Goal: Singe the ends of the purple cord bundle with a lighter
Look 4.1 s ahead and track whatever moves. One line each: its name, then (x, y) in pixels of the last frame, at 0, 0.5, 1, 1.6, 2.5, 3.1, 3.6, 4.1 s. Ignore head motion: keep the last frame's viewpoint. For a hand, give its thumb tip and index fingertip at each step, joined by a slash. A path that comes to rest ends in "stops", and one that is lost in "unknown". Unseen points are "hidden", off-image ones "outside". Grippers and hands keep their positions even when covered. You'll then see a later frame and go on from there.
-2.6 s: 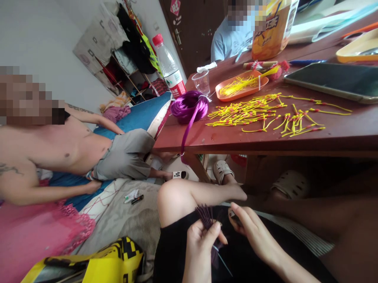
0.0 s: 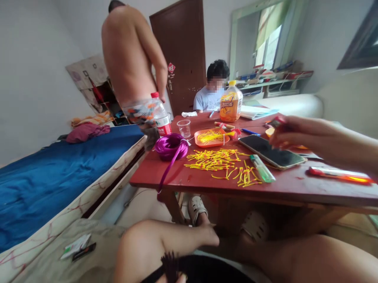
dark purple cord bundle: (171, 267) (171, 280) (180, 277) (180, 277) (182, 277) (184, 277) (185, 277) (188, 278)
red lighter: hidden (205, 264) (208, 269) (207, 271) (207, 269) stops
left hand: (197, 238)/(199, 232) (186, 281)/outside (194, 275)/outside (194, 277)/outside (196, 278)/outside (197, 280)/outside (199, 279)/outside outside

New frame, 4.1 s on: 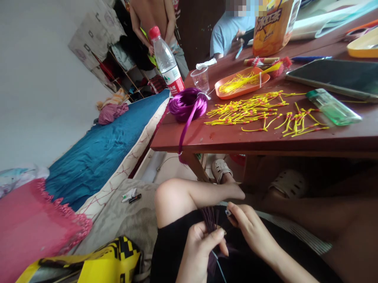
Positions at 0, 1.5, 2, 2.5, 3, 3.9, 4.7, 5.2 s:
dark purple cord bundle: (211, 221) (207, 220) (203, 221) (212, 223) (209, 221) stops
red lighter: (230, 214) (235, 219) (243, 204) (236, 219) (239, 215) (237, 215) (235, 212) (233, 214)
left hand: (225, 227)/(226, 247) (221, 224)/(224, 230) (214, 218)/(220, 226) (229, 226)/(233, 234) (220, 220)/(225, 225) (218, 219)/(222, 226) (217, 219)/(221, 231) (218, 219)/(221, 233)
right hand: (229, 202)/(237, 224) (217, 224)/(214, 220) (223, 208)/(222, 201) (216, 221)/(225, 232) (216, 216)/(227, 234) (217, 217)/(218, 223) (231, 199)/(243, 222) (229, 200)/(242, 222)

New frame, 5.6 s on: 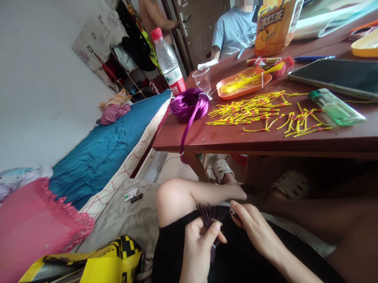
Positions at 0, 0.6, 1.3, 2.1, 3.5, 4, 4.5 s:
dark purple cord bundle: (209, 218) (209, 218) (210, 217) (219, 187) (211, 197) stops
red lighter: (234, 213) (233, 212) (234, 212) (239, 181) (232, 194) stops
left hand: (221, 218)/(223, 234) (220, 218)/(223, 235) (221, 218)/(223, 232) (229, 186)/(232, 199) (223, 197)/(224, 211) stops
right hand: (231, 200)/(243, 221) (232, 200)/(243, 223) (233, 200)/(244, 222) (239, 172)/(242, 188) (232, 182)/(235, 203) stops

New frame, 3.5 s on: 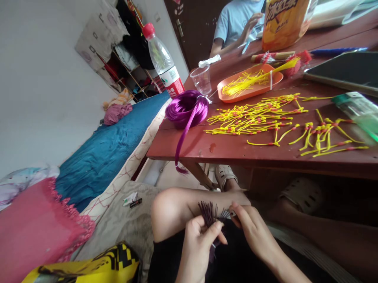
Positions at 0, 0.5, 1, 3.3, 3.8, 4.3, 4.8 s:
dark purple cord bundle: (210, 218) (209, 218) (208, 218) hidden hidden (198, 242) (210, 222)
red lighter: (234, 214) (233, 215) (233, 215) hidden hidden (239, 225) (240, 222)

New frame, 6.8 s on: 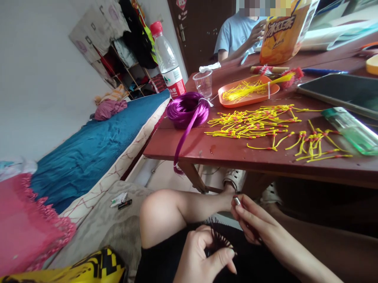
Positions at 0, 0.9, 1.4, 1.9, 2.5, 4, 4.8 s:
dark purple cord bundle: (217, 241) (218, 240) (218, 239) (209, 227) (200, 223) (205, 222) (207, 224)
red lighter: (241, 208) (233, 204) (230, 205) (233, 202) hidden (231, 222) (235, 217)
left hand: (233, 248)/(241, 269) (233, 245)/(239, 270) (231, 246)/(236, 261) (223, 232)/(223, 247) (214, 226)/(214, 239) (219, 224)/(218, 247) (220, 229)/(220, 240)
right hand: (236, 204)/(235, 211) (237, 206)/(224, 200) (232, 209)/(221, 201) (234, 206)/(225, 199) unknown

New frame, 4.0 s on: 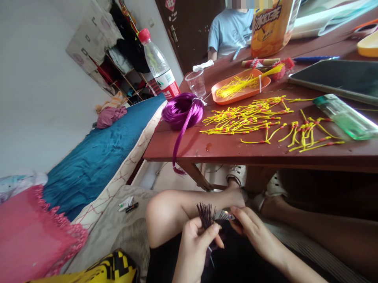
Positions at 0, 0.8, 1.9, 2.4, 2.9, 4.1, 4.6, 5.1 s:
dark purple cord bundle: (207, 219) (209, 221) (203, 220) (213, 224) (210, 223) stops
red lighter: (233, 218) (236, 213) (240, 216) (243, 222) (244, 217) (235, 219) (234, 219) (236, 216)
left hand: (220, 220)/(221, 242) (222, 225)/(223, 236) (212, 216)/(217, 226) (230, 227)/(234, 236) (225, 223)/(226, 229) (218, 220)/(219, 231) (218, 220)/(219, 235) (219, 222)/(218, 231)
right hand: (231, 204)/(240, 229) (234, 200)/(240, 224) (223, 215)/(224, 217) (217, 224)/(231, 239) (220, 220)/(226, 231) (231, 208)/(241, 228) (233, 208)/(238, 228) (234, 205)/(243, 227)

